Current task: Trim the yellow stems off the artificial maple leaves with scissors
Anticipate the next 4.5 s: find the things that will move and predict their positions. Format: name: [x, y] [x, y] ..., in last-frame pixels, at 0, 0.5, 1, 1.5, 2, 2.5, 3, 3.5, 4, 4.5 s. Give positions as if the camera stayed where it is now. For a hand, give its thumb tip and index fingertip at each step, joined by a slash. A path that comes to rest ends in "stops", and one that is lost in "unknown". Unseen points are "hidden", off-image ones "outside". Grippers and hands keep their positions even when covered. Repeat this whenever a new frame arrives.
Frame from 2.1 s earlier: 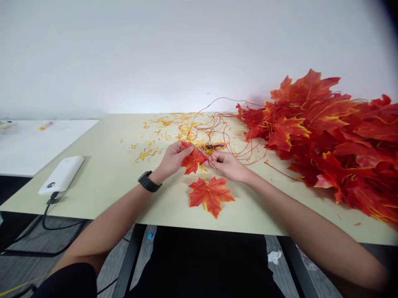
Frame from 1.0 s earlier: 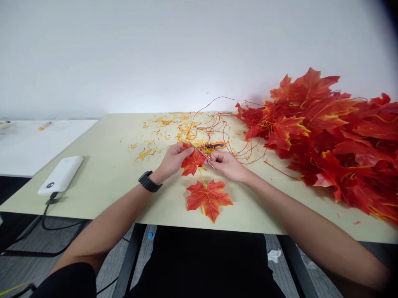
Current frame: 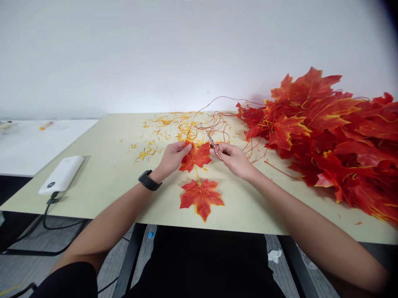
red maple sprig with two leaves: [196, 160] [192, 166] [191, 168] [191, 168] [193, 160] [193, 159] [191, 160] stops
small metal scissors: [214, 147] [207, 155] [207, 156] [206, 156] [210, 147] [205, 152] [205, 155] stops
left hand: [197, 145]/[190, 154] [197, 148]/[192, 155] [199, 150]/[193, 157] [199, 150]/[191, 158] [195, 143]/[187, 155] [192, 141]/[184, 152] [190, 142]/[186, 148] [190, 144]/[187, 149] [190, 144]/[187, 144] [190, 142]/[187, 141]
right hand: [208, 150]/[223, 157] [202, 161]/[219, 164] [201, 162]/[218, 164] [202, 162]/[219, 164] [204, 155]/[220, 160] [202, 160]/[220, 163] [204, 165]/[220, 163] stops

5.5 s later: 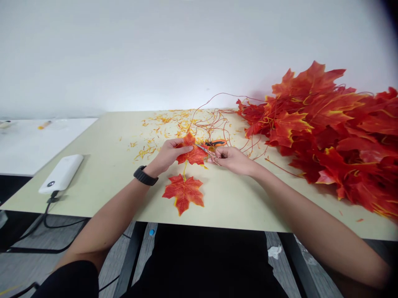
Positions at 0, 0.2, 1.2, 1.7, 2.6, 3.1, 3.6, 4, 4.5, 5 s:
red maple sprig with two leaves: [191, 156] [191, 156] [193, 157] [195, 156] [195, 157] [195, 157] [198, 153] [200, 159] [206, 153] [208, 147]
small metal scissors: [208, 151] [208, 151] [206, 152] [206, 152] [205, 152] [206, 152] [221, 140] [216, 138] [223, 134] [229, 130]
left hand: [196, 148]/[192, 150] [196, 148]/[191, 150] [197, 150]/[194, 149] [198, 147]/[193, 149] [199, 148]/[194, 150] [199, 148]/[193, 150] [197, 146]/[191, 148] [201, 148]/[195, 153] [170, 134]/[174, 131] [197, 149]/[196, 150]
right hand: [207, 160]/[223, 159] [207, 160]/[223, 159] [205, 159]/[220, 160] [206, 159]/[220, 161] [205, 161]/[219, 162] [206, 160]/[220, 161] [211, 142]/[227, 151] [208, 150]/[221, 151] [213, 148]/[227, 148] [217, 143]/[231, 146]

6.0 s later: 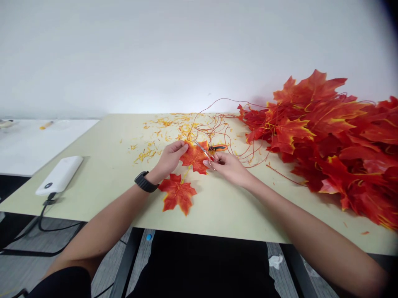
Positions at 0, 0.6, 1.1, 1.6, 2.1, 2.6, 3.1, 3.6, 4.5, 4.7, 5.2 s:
red maple sprig with two leaves: [195, 158] [195, 160] [195, 161] [194, 160] [194, 161] [194, 161] [194, 163] [193, 165] stops

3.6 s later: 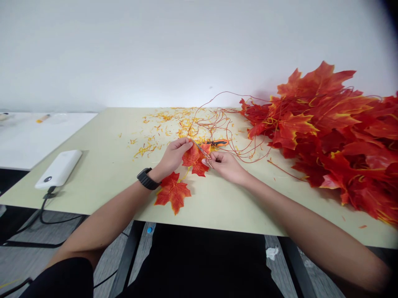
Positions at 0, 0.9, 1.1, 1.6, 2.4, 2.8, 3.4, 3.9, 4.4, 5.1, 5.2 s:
red maple sprig with two leaves: [195, 160] [195, 160] [195, 160] [196, 162] [204, 159] [205, 152] [206, 152] [207, 153] [210, 148] [198, 146] [200, 147]
small metal scissors: [205, 154] [204, 152] [204, 153] [205, 153] [220, 139] [234, 131] [225, 134] [222, 135] [231, 128] [220, 136] [223, 134]
left hand: [195, 142]/[189, 151] [193, 140]/[190, 148] [193, 141]/[190, 149] [195, 142]/[192, 150] [191, 136]/[196, 143] [199, 148]/[193, 152] stops
right hand: [198, 160]/[217, 165] [199, 160]/[218, 165] [198, 161]/[218, 165] [198, 160]/[218, 165] [210, 152]/[226, 154] [221, 136]/[223, 143] [215, 145]/[227, 151] [215, 148]/[229, 152] [222, 142]/[234, 148] [210, 149]/[225, 156] [212, 148]/[227, 153]

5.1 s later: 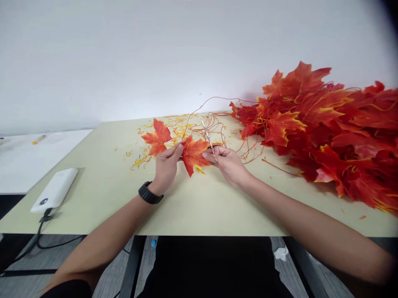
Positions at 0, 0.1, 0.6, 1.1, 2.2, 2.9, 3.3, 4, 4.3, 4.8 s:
red maple sprig with two leaves: [190, 153] [193, 154] [199, 157] [210, 165] [203, 163] [195, 163] [190, 160] [190, 163] stops
small metal scissors: [210, 142] [213, 140] [216, 138] [223, 136] [214, 142] [214, 141] [204, 156] [203, 159] stops
left hand: [184, 144]/[187, 148] [186, 146]/[189, 154] [197, 157]/[195, 148] [182, 144]/[193, 145] [200, 162]/[198, 161] [197, 155]/[196, 159] [190, 149]/[187, 157] [191, 150]/[188, 158] stops
right hand: [201, 156]/[218, 160] [203, 154]/[220, 158] [206, 153]/[223, 156] [214, 152]/[223, 152] [206, 154]/[223, 158] [207, 149]/[226, 155] [201, 166]/[220, 163] stops

